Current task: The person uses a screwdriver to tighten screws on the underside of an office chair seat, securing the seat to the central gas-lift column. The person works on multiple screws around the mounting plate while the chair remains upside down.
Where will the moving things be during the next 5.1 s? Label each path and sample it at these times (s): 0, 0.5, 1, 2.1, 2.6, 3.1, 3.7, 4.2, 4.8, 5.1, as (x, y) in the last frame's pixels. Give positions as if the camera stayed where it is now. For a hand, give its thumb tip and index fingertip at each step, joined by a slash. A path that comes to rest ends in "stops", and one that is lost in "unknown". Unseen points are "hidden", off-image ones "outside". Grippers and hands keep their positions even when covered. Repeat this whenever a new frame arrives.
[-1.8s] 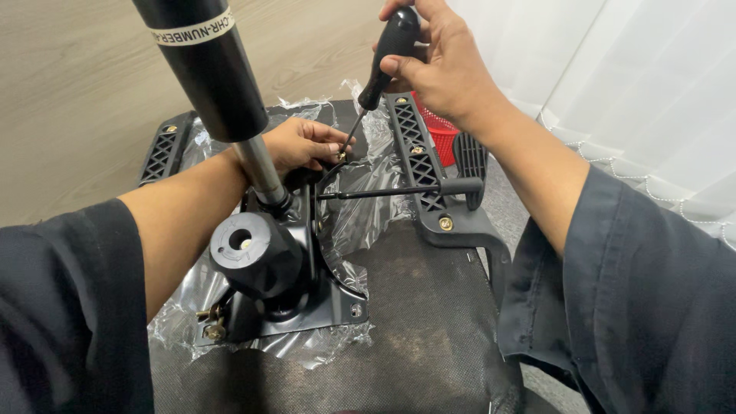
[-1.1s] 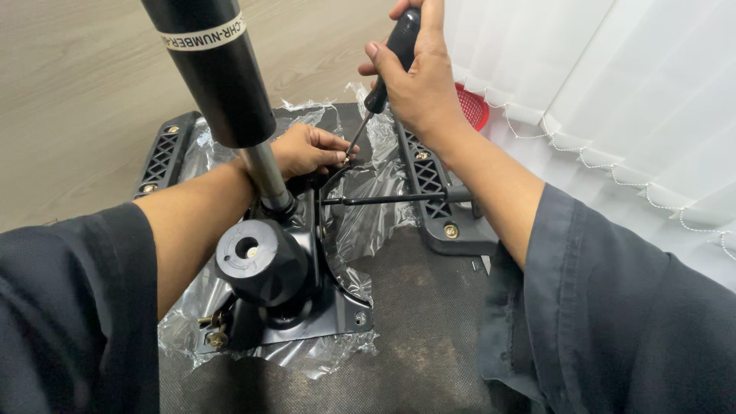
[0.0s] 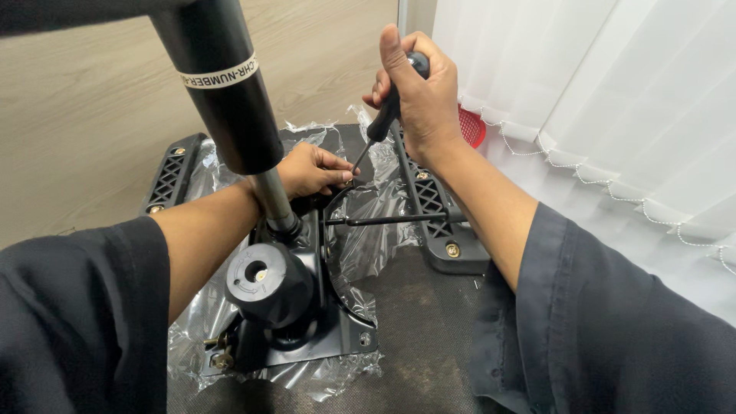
black-handled screwdriver: (386, 113) (386, 112) (388, 109) (389, 118) (395, 125) (399, 122) (402, 127) stops
right hand: (385, 42)/(393, 65) (377, 61)/(399, 59) (388, 46)/(413, 54) (418, 39)/(415, 60) (422, 65)/(423, 67) (446, 43)/(430, 61) (456, 57)/(438, 64) (415, 59)/(419, 82) (465, 56)/(436, 71) (462, 57)/(430, 75)

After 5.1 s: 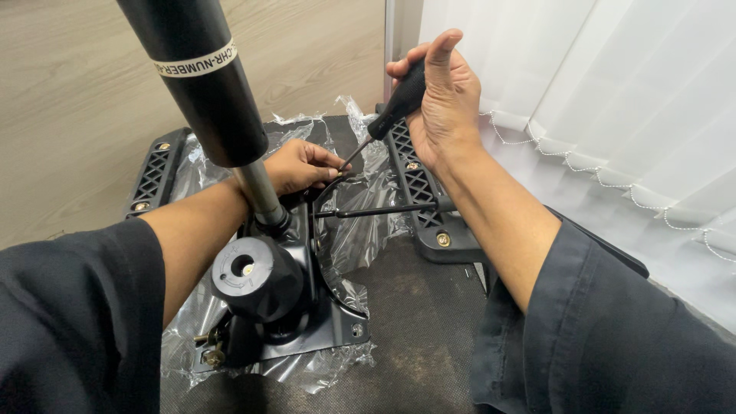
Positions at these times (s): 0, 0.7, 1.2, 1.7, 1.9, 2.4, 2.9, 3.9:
black-handled screwdriver: (390, 117) (396, 115) (396, 120) (385, 113) (386, 114) (392, 120) (401, 123) (405, 132)
left hand: (336, 175)/(347, 169) (334, 167)/(344, 152) (332, 167)/(340, 163) stops
right hand: (451, 38)/(418, 59) (432, 35)/(430, 52) (439, 48)/(433, 58) (441, 50)/(407, 42) (440, 38)/(407, 46) (436, 55)/(419, 70) (422, 67)/(433, 72) (423, 76)/(438, 89)

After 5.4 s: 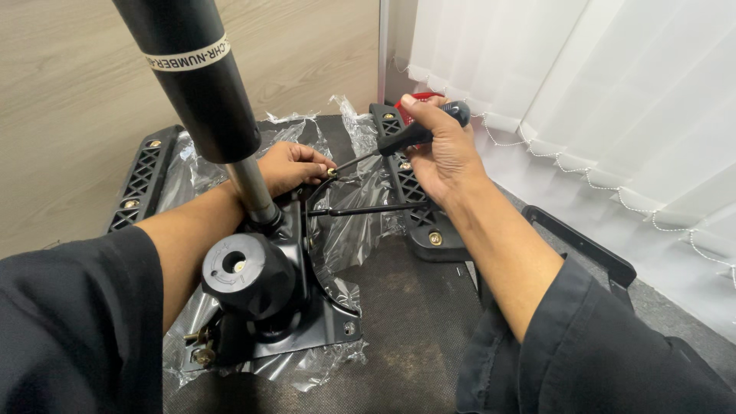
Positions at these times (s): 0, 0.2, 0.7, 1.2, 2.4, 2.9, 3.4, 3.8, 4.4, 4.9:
black-handled screwdriver: (399, 139) (398, 140) (397, 137) (397, 138) (399, 146) (386, 150) (399, 143) (396, 149) (386, 165) (394, 159)
right hand: (411, 102)/(430, 104) (403, 119)/(430, 101) (421, 82)/(418, 108) (407, 100)/(420, 115) (424, 111)/(432, 115) (411, 137)/(432, 110) (431, 125)/(444, 99) (426, 135)/(441, 107) (399, 163)/(422, 124) (435, 153)/(456, 133)

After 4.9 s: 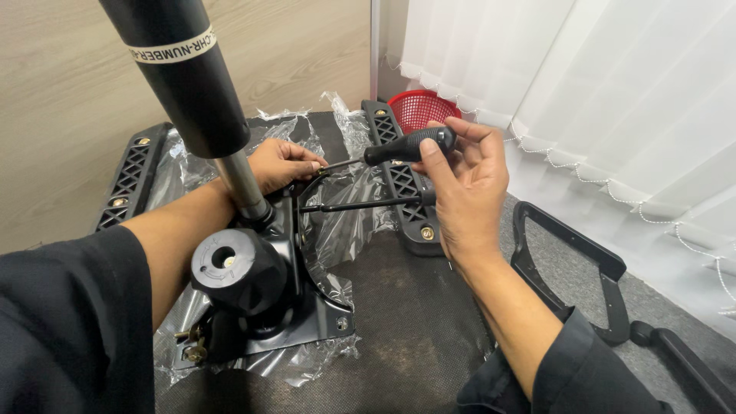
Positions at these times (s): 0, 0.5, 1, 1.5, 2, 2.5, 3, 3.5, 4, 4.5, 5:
black-handled screwdriver: (386, 152) (391, 158) (391, 162) (392, 159) (393, 165) (390, 167) (382, 160) (382, 160) (382, 153) (387, 163) (375, 150)
right hand: (427, 145)/(448, 125) (429, 148)/(438, 131) (423, 157)/(449, 139) (436, 151)/(451, 129) (426, 149)/(437, 140) (423, 156)/(447, 146) (397, 153)/(420, 132) (396, 165)/(436, 119) (405, 162)/(435, 117) (411, 161)/(448, 127) (395, 155)/(401, 113)

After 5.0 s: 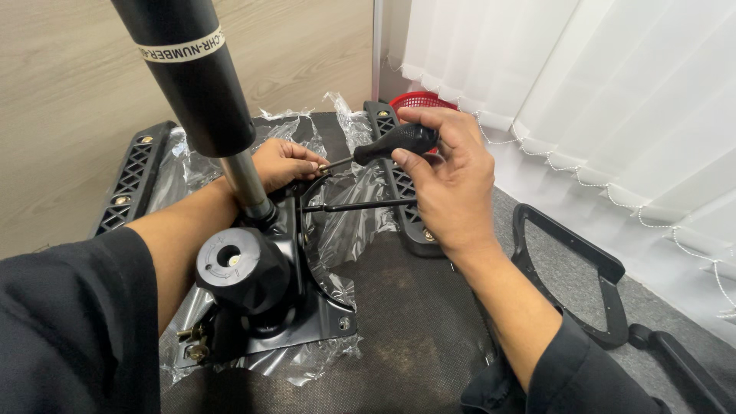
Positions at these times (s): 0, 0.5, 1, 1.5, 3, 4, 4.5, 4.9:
black-handled screwdriver: (377, 151) (370, 147) (369, 152) (364, 147) (363, 120) (371, 120) stops
right hand: (397, 156)/(404, 114) (394, 154)/(389, 116) (384, 160)/(386, 126) (375, 158)/(376, 116) (374, 102)/(378, 62) (394, 96)/(406, 63) (376, 103)/(391, 64) (386, 100)/(397, 58)

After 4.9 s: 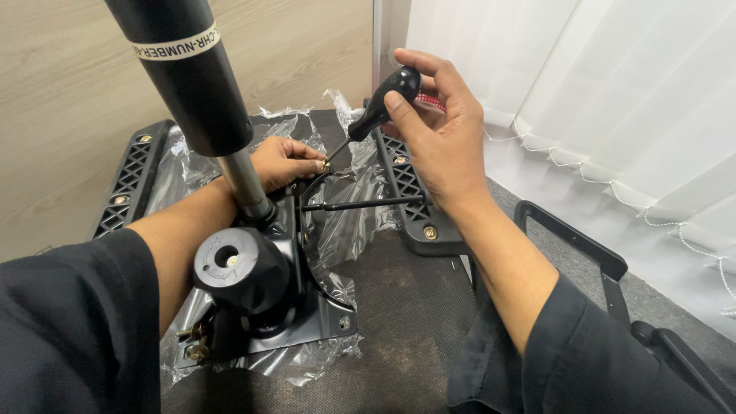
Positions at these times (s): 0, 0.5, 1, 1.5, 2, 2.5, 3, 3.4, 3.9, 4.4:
black-handled screwdriver: (370, 118) (371, 119) (377, 120) (371, 118) (373, 116) (378, 123) (383, 132) (379, 140) (372, 131) (371, 126)
right hand: (388, 97)/(399, 53) (393, 97)/(399, 53) (400, 98)/(409, 56) (388, 100)/(404, 60) (403, 94)/(406, 49) (398, 96)/(419, 70) (403, 113)/(416, 86) (397, 131)/(410, 102) (384, 129)/(397, 82) (389, 122)/(392, 75)

